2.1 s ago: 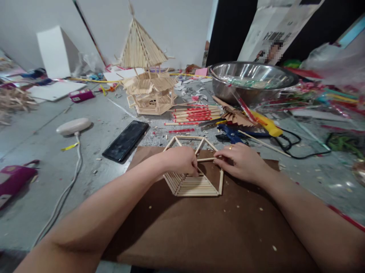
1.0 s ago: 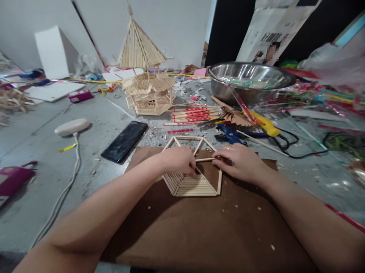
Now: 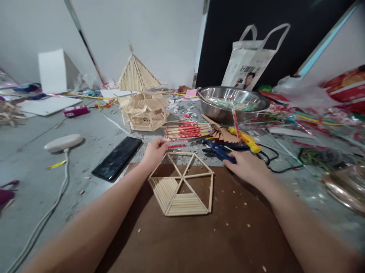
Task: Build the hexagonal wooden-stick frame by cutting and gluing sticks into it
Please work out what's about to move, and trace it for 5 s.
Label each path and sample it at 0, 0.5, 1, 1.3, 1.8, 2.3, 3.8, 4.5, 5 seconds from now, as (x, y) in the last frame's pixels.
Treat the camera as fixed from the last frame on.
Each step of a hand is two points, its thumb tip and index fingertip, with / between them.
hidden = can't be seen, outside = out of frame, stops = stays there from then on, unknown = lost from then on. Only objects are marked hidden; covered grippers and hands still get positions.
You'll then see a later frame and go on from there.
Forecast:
yellow hot glue gun: (246, 140) (246, 140) (246, 140) (246, 140) (245, 138) (268, 109) (215, 182) stops
blue-handled cutters: (220, 152) (216, 149) (210, 145) (217, 152) stops
short wooden stick piece: (168, 141) (165, 140) (161, 138) (161, 137) (178, 143) (182, 147) (180, 154) stops
left hand: (168, 143)/(167, 148) (164, 141)/(164, 146) (162, 138)/(162, 141) (162, 137)/(162, 141) (181, 146)/(176, 153) (181, 150)/(178, 155) (186, 154)/(178, 160) stops
right hand: (224, 160)/(230, 162) (219, 154)/(224, 158) (214, 148)/(218, 150) (230, 148)/(229, 150) (247, 135)/(246, 143) (267, 113)/(262, 122) (211, 185)/(210, 178) (214, 185)/(211, 179) (212, 183)/(213, 182)

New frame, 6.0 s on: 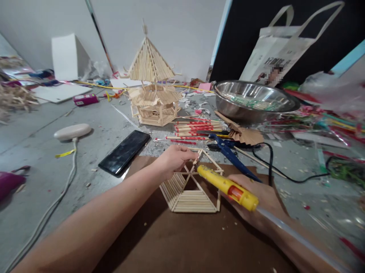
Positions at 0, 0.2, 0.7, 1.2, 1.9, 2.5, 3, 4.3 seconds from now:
yellow hot glue gun: (229, 189) (230, 190) (233, 190) (235, 186) (254, 165) stops
left hand: (200, 155)/(191, 160) (200, 155)/(191, 160) (200, 154)/(192, 160) (202, 155)/(194, 161) (204, 158)/(197, 163) (205, 159)/(198, 164) stops
right hand: (228, 192)/(225, 185) (228, 191)/(225, 185) (225, 195)/(225, 184) (228, 191)/(228, 181) (247, 171)/(241, 179) stops

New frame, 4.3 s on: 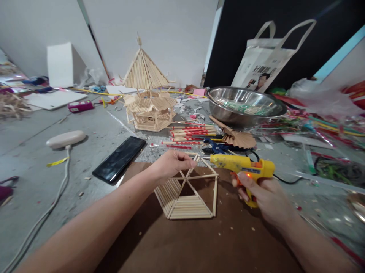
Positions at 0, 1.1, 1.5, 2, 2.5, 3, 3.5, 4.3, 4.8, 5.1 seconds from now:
yellow hot glue gun: (244, 168) (261, 143) (256, 143) (256, 151) stops
short wooden stick piece: (193, 160) (198, 182) (195, 192) (191, 193) stops
left hand: (199, 164)/(194, 168) (196, 184)/(191, 185) (192, 194)/(191, 193) (191, 193)/(189, 193) stops
right hand: (237, 176)/(234, 180) (258, 143)/(264, 150) (264, 144)/(271, 144) (213, 189)/(210, 186) (212, 191)/(208, 187) (212, 191)/(208, 188) (209, 201)/(206, 192) (208, 222)/(199, 197) stops

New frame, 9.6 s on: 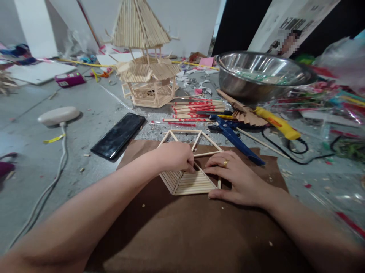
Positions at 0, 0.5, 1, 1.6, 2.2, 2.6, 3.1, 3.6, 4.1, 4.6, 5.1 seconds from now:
long wooden stick: (262, 143) (262, 143) (262, 143) (262, 143) (262, 143) (262, 143) (262, 143) (261, 140) (267, 130) (212, 168) (209, 171)
left hand: (194, 171)/(191, 170) (195, 172)/(190, 170) (195, 172)/(190, 170) (195, 172)/(189, 171) (192, 172)/(189, 172) (192, 172)/(190, 172) (197, 161)/(191, 162) (198, 139)/(188, 145) (197, 136)/(194, 139) (208, 168)/(205, 166) (202, 170)/(198, 168)
right hand: (213, 196)/(204, 174) (212, 197)/(203, 175) (212, 197)/(203, 174) (213, 197)/(204, 174) (213, 197)/(204, 174) (212, 196)/(203, 173) (228, 161)/(223, 159) (260, 140)/(259, 139) (274, 135)/(269, 136) (223, 170)/(215, 168) (218, 172)/(211, 168)

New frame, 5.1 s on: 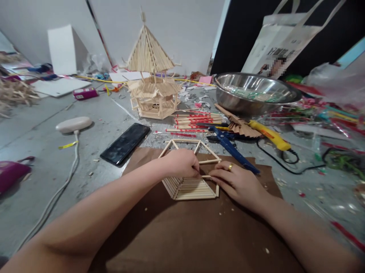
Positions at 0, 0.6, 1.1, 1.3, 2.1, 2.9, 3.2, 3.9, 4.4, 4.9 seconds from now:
long wooden stick: (207, 177) (207, 176) (207, 176) (207, 177) (206, 176) (207, 176) (212, 169) (218, 136) (215, 130) (220, 129)
left hand: (201, 176)/(198, 175) (199, 176)/(195, 175) (199, 174)/(193, 175) (198, 174)/(193, 175) (196, 175)/(195, 176) (199, 176)/(194, 175) (203, 167)/(199, 168) (206, 149)/(200, 156) (205, 143)/(201, 148) (204, 145)/(200, 151)
right hand: (216, 178)/(209, 175) (215, 178)/(209, 175) (216, 177)/(211, 176) (215, 178)/(210, 177) (215, 178)/(210, 176) (216, 178)/(210, 176) (222, 172)/(216, 170) (241, 155)/(244, 142) (245, 150)/(245, 146) (233, 155)/(236, 151)

